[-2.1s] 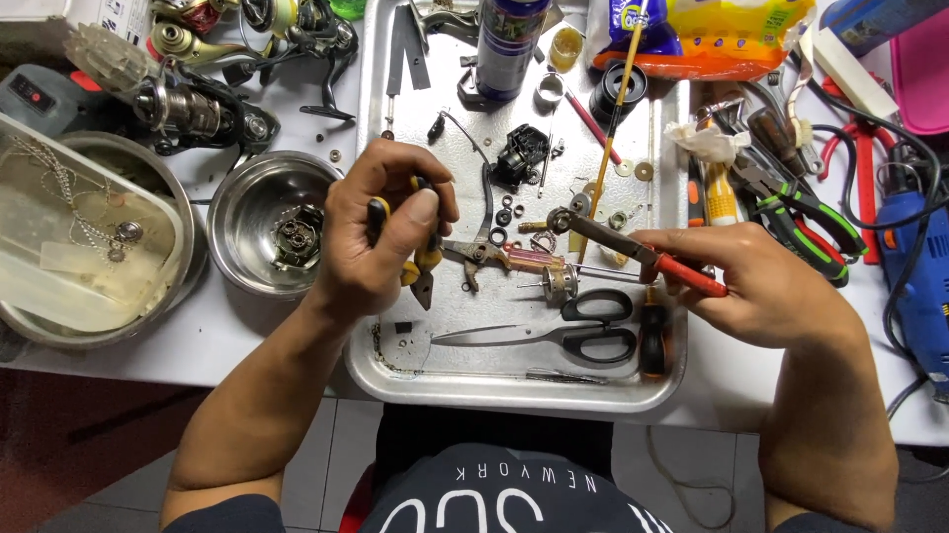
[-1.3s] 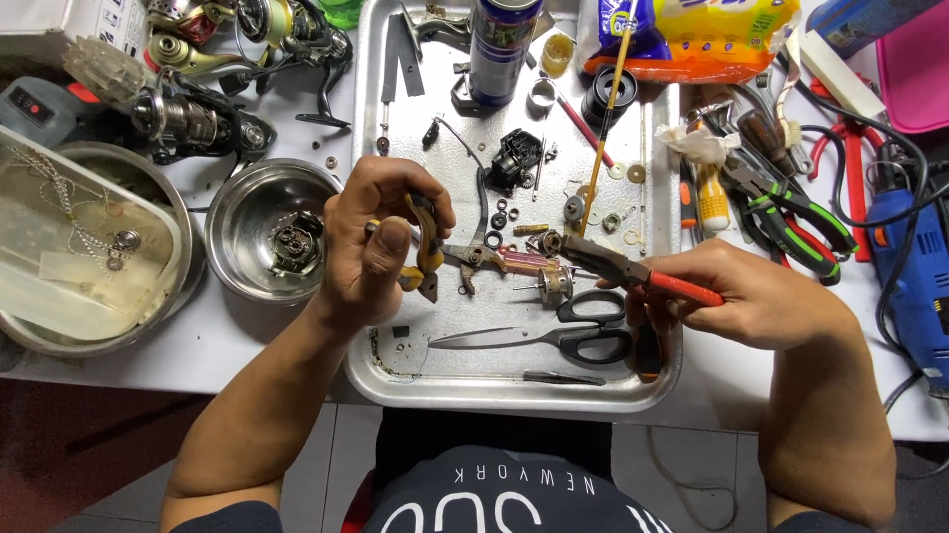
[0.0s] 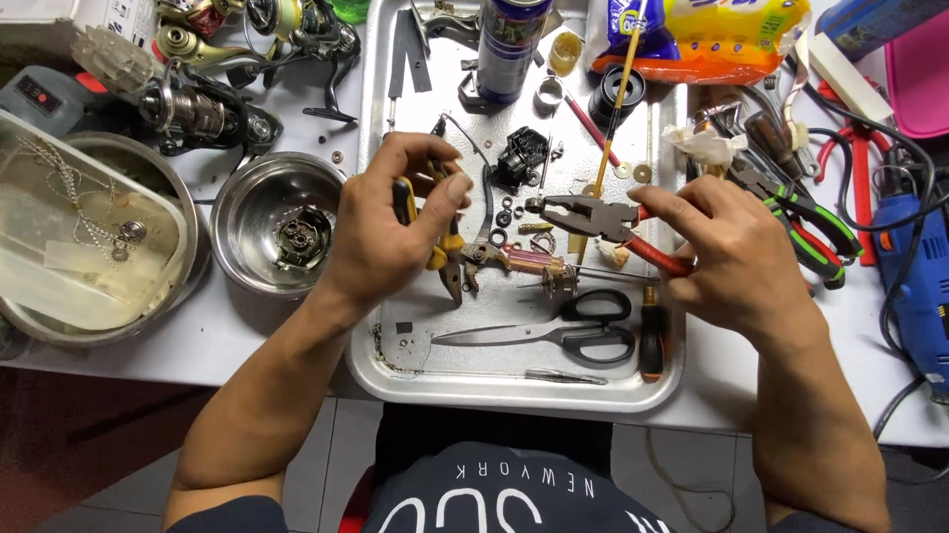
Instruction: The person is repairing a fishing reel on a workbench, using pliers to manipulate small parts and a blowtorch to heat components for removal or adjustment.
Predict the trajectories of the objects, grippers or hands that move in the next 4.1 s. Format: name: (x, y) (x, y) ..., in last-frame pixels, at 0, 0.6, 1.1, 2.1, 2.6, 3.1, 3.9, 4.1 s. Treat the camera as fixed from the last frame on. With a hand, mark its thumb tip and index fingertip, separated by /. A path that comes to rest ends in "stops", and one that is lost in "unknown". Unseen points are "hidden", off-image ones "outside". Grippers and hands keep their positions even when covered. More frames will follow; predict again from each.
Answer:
red-handled combination pliers: (623, 225) (616, 226) (627, 250) (652, 282) (623, 222) (645, 217) (575, 201) (578, 203)
yellow-handled long-nose pliers: (437, 241) (418, 240) (427, 250) (428, 262) (416, 271) stops
small round metal bearing: (534, 204) (528, 209) (528, 251) (540, 303) (534, 186) (578, 141) (545, 68) (563, 60)
left hand: (462, 185)/(454, 163) (442, 170)/(437, 127) (459, 189)/(447, 149) (467, 202)/(444, 162) (458, 177)/(437, 145) (455, 178)/(448, 163) (615, 298)/(582, 228) (623, 292)/(593, 229)
right hand: (682, 265)/(643, 195) (679, 256)/(635, 187) (643, 236)/(650, 200) (680, 242)/(688, 233) (666, 271)/(634, 183) (663, 279)/(631, 198) (552, 288)/(596, 164) (537, 303)/(618, 152)

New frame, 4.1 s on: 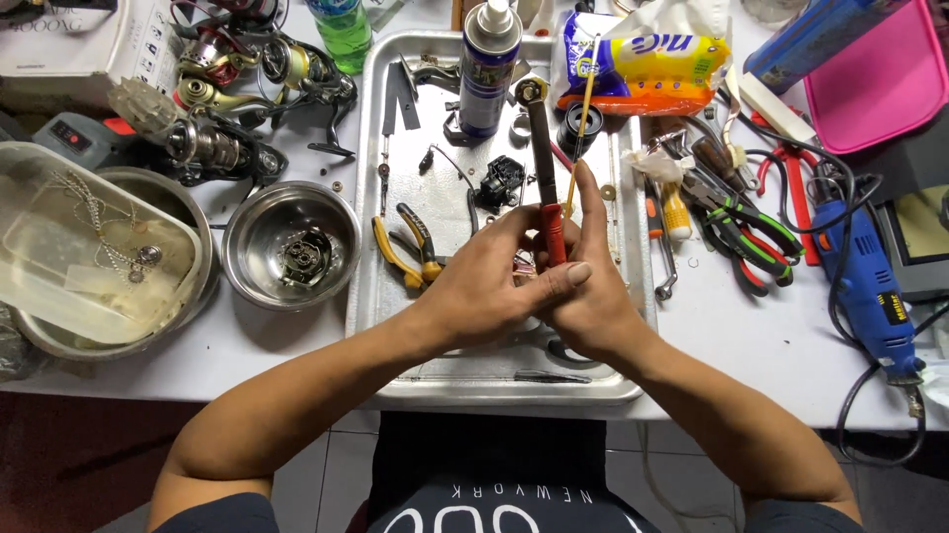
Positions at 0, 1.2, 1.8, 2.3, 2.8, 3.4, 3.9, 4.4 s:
red-handled combination pliers: (550, 207) (510, 212) (502, 219) (500, 231) (522, 240) (525, 226) (516, 227) (511, 223)
small round metal bearing: (529, 92) (542, 95) (541, 113) (550, 120) (599, 165) (596, 152) (593, 147) (583, 143)
blue canister blowtorch with brass head: (819, 37) (819, 37) (843, 29) (875, 227) (823, 272) (834, 282) stops
left hand: (590, 273)/(565, 230) (539, 253)/(539, 249) (528, 261)/(533, 263) (524, 270)/(529, 273) (537, 269)/(522, 268) (540, 253)/(518, 243) (537, 251)/(515, 242) (526, 249)/(509, 240)
right hand: (521, 299)/(581, 166) (872, 10)/outside outside (861, 232)/outside (796, 303)/(884, 254) (822, 316)/(923, 229) outside outside

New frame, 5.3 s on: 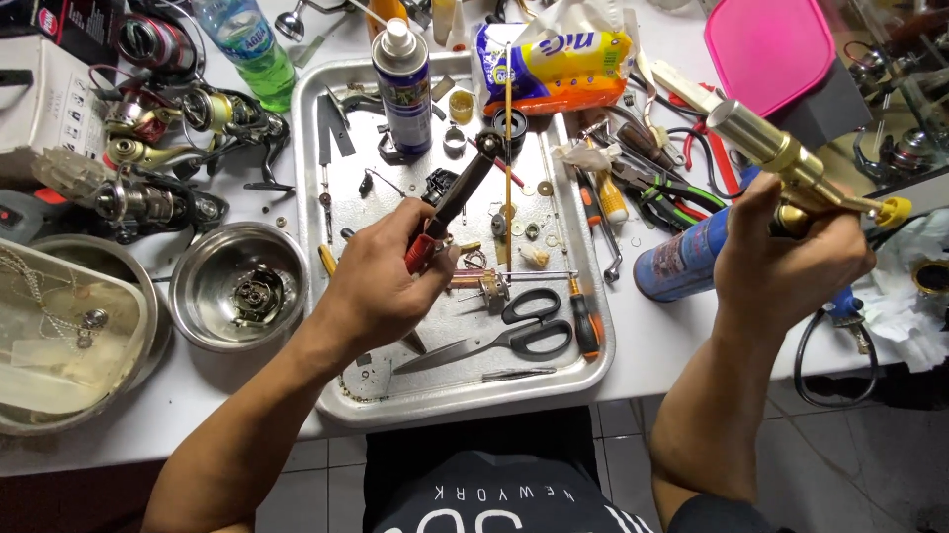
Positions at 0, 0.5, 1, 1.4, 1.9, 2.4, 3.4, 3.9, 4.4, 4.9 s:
red-handled combination pliers: (436, 227) (448, 220) (497, 176) (522, 172) (497, 181) (495, 204) (522, 166) (515, 171) (531, 190) (528, 185)
small round metal bearing: (488, 144) (508, 127) (561, 66) (599, 66) (555, 53) (559, 76) (596, 64) (613, 91) (626, 109) (619, 92)
left hand: (456, 250)/(439, 244) (463, 244)/(447, 233) (504, 227)/(498, 215) (517, 229)/(520, 216) (486, 239)/(519, 235) (472, 260)/(515, 262) (503, 223)/(537, 207) (491, 206)/(498, 162) (503, 239)/(533, 200) (511, 233)/(516, 212)
right hand: (769, 174)/(778, 224) (773, 169)/(780, 237) (746, 181)/(793, 158) (749, 211)/(839, 165) (707, 240)/(754, 205) (696, 259)/(765, 199) (665, 259)/(756, 194) (667, 259)/(757, 197) (666, 259)/(757, 198) (857, 275)/(829, 177)

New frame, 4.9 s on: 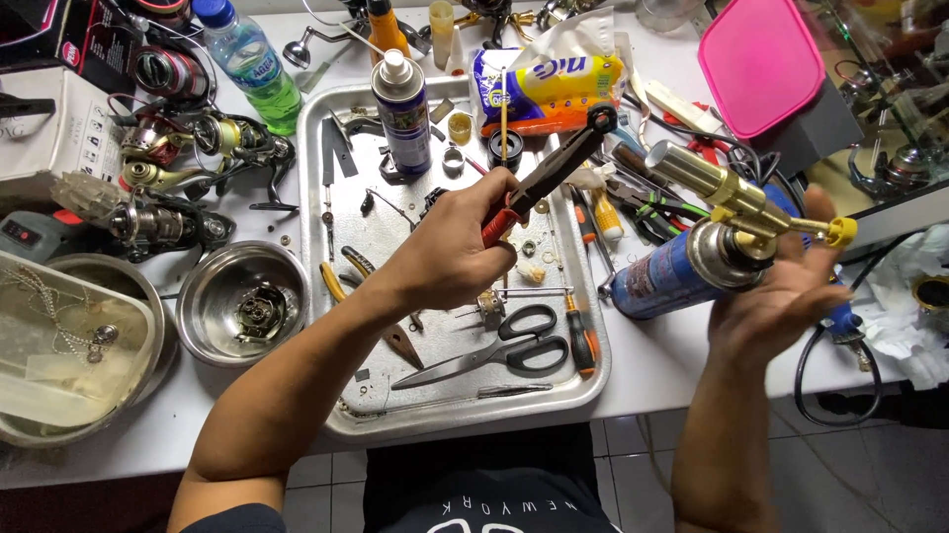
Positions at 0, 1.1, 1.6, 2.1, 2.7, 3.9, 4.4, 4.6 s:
right hand: (841, 294)/(814, 196) (867, 246)/(803, 208) stops

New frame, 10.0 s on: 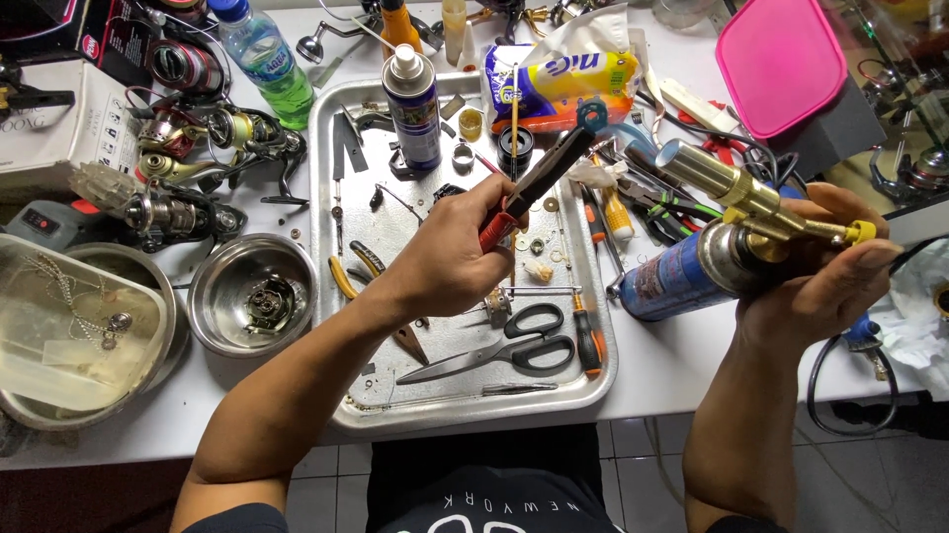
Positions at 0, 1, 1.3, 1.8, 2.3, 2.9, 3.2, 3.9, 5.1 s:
right hand: (889, 250)/(820, 192) (886, 249)/(821, 193) (887, 248)/(821, 193) (885, 251)/(817, 203) (885, 252)/(817, 203) (885, 251)/(819, 198) (887, 252)/(819, 199) (887, 251)/(821, 198) (874, 245)/(844, 215)

